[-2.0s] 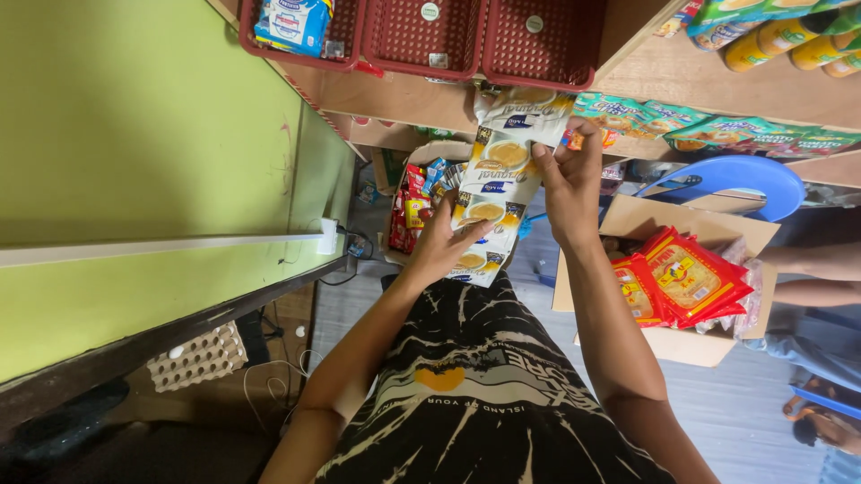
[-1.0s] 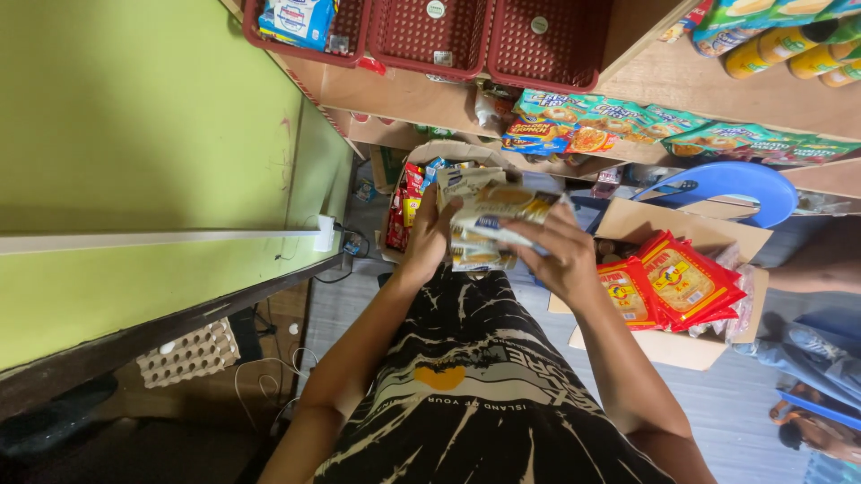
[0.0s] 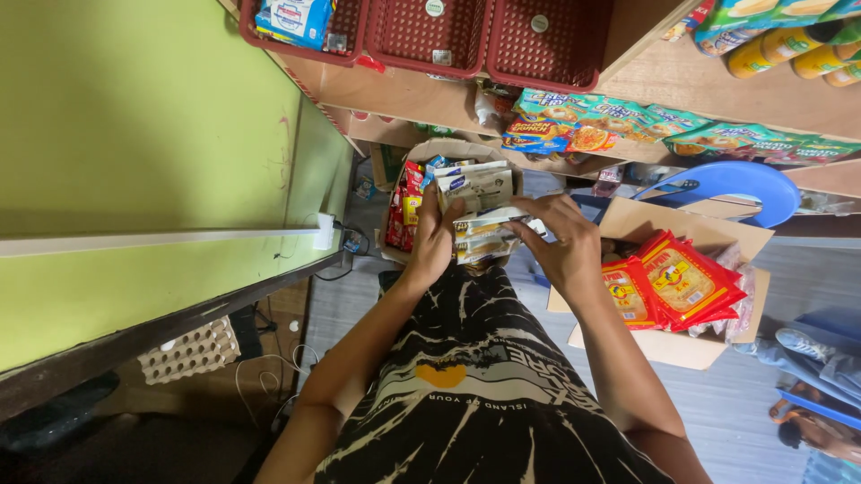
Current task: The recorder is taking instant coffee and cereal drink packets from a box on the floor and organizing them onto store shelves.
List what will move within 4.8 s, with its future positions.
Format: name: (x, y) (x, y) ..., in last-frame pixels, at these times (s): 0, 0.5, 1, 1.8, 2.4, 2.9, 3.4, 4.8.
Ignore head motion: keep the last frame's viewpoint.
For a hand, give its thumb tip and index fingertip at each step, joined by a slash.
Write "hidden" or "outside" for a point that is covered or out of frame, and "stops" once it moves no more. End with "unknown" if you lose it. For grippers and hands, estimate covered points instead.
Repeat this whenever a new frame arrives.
white and gold Original sachet strip: (479, 212) (485, 223) (474, 219) (479, 184) (438, 173) (453, 172) (470, 167) outside
left hand: (458, 200)/(458, 181) (455, 199)/(455, 178) (471, 207)/(457, 180) (454, 186)/(430, 147) (427, 184)/(401, 153) (401, 176)/(407, 145) (441, 184)/(439, 172) (467, 126)/(442, 92)
right hand: (506, 229)/(512, 201) (522, 204)/(523, 198) (494, 189)/(512, 159) (492, 190)/(494, 171) (479, 223)/(502, 173) (503, 199)/(507, 167) (526, 167)/(534, 130) outside

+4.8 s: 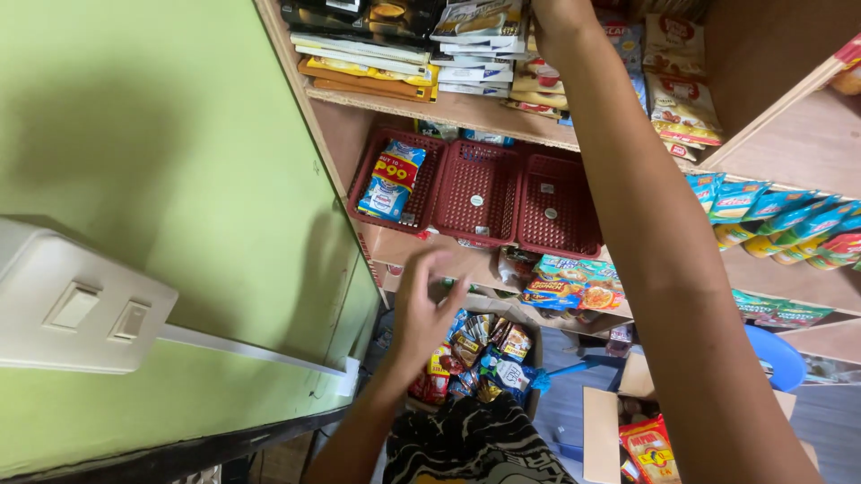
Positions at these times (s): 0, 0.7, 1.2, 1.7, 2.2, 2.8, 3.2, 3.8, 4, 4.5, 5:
white and gold Original sachet strip: (484, 17) outside hidden hidden hidden hidden hidden hidden hidden hidden hidden
white and gold Original sachet strip: (478, 329) (478, 329) (478, 329) (478, 329) (478, 329) (478, 329) (478, 329) (461, 313) (465, 312) (464, 322) (460, 343)
left hand: (467, 276)/(450, 252) (521, 52)/(538, 1) unknown
right hand: outside outside (553, 243)/(535, 227) (488, 376)/(485, 366) (506, 410)/(502, 408) (506, 426)/(506, 423) (502, 424)/(502, 422) (501, 420)/(498, 417) (499, 417)/(496, 415) (498, 418)/(494, 418) (500, 434)/(499, 431)

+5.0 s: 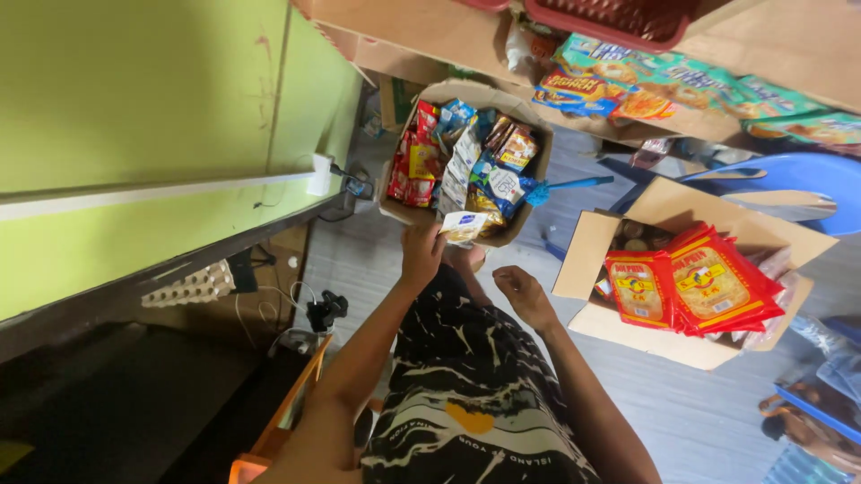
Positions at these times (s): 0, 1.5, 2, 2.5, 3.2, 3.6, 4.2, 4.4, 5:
white and gold Original sachet strip: (459, 186) (446, 303) (434, 302) (426, 317) (467, 297) (439, 293) (431, 300) (424, 292) (385, 246)
left hand: (445, 235)/(442, 229) (420, 218)/(451, 191) (414, 205)/(446, 196) (440, 226)/(447, 199) (441, 209)/(473, 200) (439, 219)/(443, 184) (411, 211)/(431, 181) (401, 207)/(422, 185) (330, 171)/(360, 148)
right hand: (496, 281)/(496, 276) (498, 244)/(477, 233) (490, 238)/(476, 241) (487, 241)/(474, 244) (479, 220)/(488, 221) (473, 219)/(487, 216) (486, 220)/(486, 228) (483, 221)/(483, 223) (463, 246)/(462, 243)

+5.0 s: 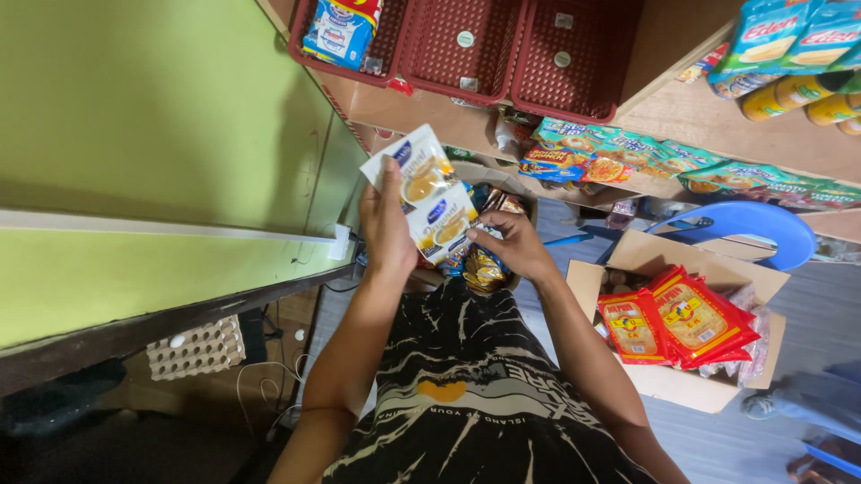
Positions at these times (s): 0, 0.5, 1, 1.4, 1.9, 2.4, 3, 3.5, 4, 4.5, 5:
white and gold Original sachet strip: (425, 195) (462, 212) (475, 207) (480, 212) (469, 220) (424, 186) (408, 189) (456, 209) (478, 197) (486, 205) (458, 200)
left hand: (387, 164)/(403, 155) (415, 187)/(409, 169) (460, 217)/(456, 197) (465, 219)/(460, 206) (481, 238)/(474, 205) (411, 167)/(406, 148) (373, 159)/(373, 140) (435, 184)/(433, 166) (473, 218)/(466, 186) (496, 226)/(480, 190) (453, 187)/(437, 163)
right hand: (471, 234)/(470, 234) (490, 220)/(492, 214) (489, 223)/(490, 215) (498, 218)/(510, 195) (502, 209)/(504, 204) (471, 250)/(471, 226) (485, 260)/(482, 248) (513, 250)/(512, 234) (498, 192)/(508, 170) (515, 181)/(525, 177) (510, 197)/(516, 173)

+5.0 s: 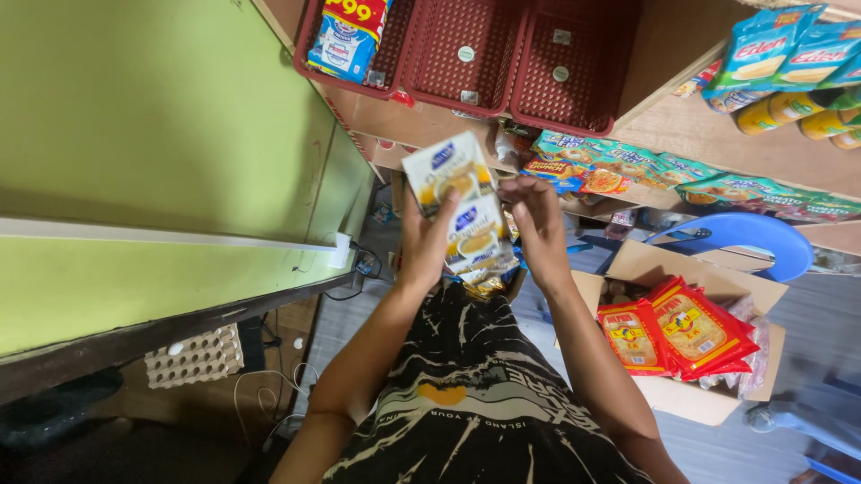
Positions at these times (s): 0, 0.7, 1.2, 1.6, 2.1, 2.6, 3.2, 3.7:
white and gold Original sachet strip: (461, 208) (417, 198) (463, 210) (490, 184) (518, 211) (487, 267) (470, 218) (455, 232)
left hand: (456, 196)/(441, 172) (386, 164)/(353, 139) (449, 204)/(433, 175) (475, 227)/(479, 192) (503, 224)/(477, 177) (478, 267)/(484, 229) (396, 194)/(424, 171) (454, 207)/(436, 180)
right hand: (512, 206)/(519, 183) (492, 271)/(496, 240) (490, 203)/(494, 188) (487, 211)/(501, 178) (538, 210)/(532, 189) (516, 261)/(504, 211) (492, 229)/(514, 202) (468, 248)/(472, 214)

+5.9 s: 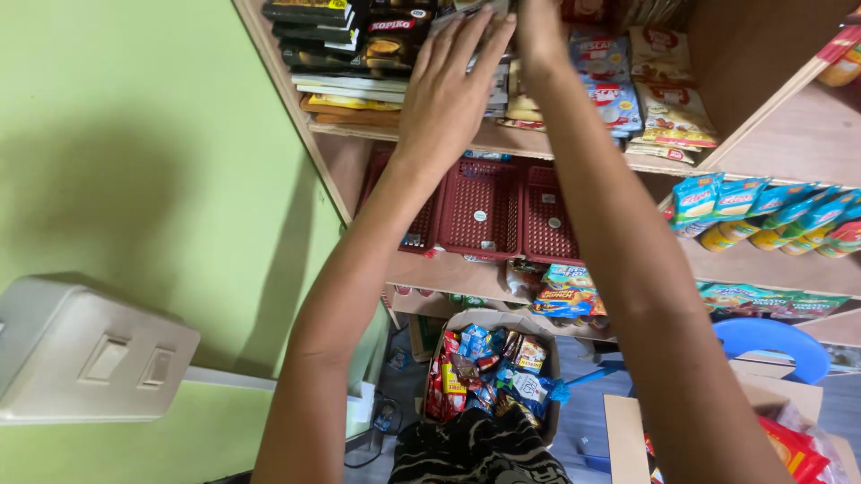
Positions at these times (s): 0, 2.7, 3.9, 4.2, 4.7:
white and gold Original sachet strip: (455, 19) (404, 45) hidden hidden hidden
right hand: outside (479, 185)/(483, 135) (508, 292)/(505, 265) (501, 346)/(494, 324) (503, 406)/(499, 401)

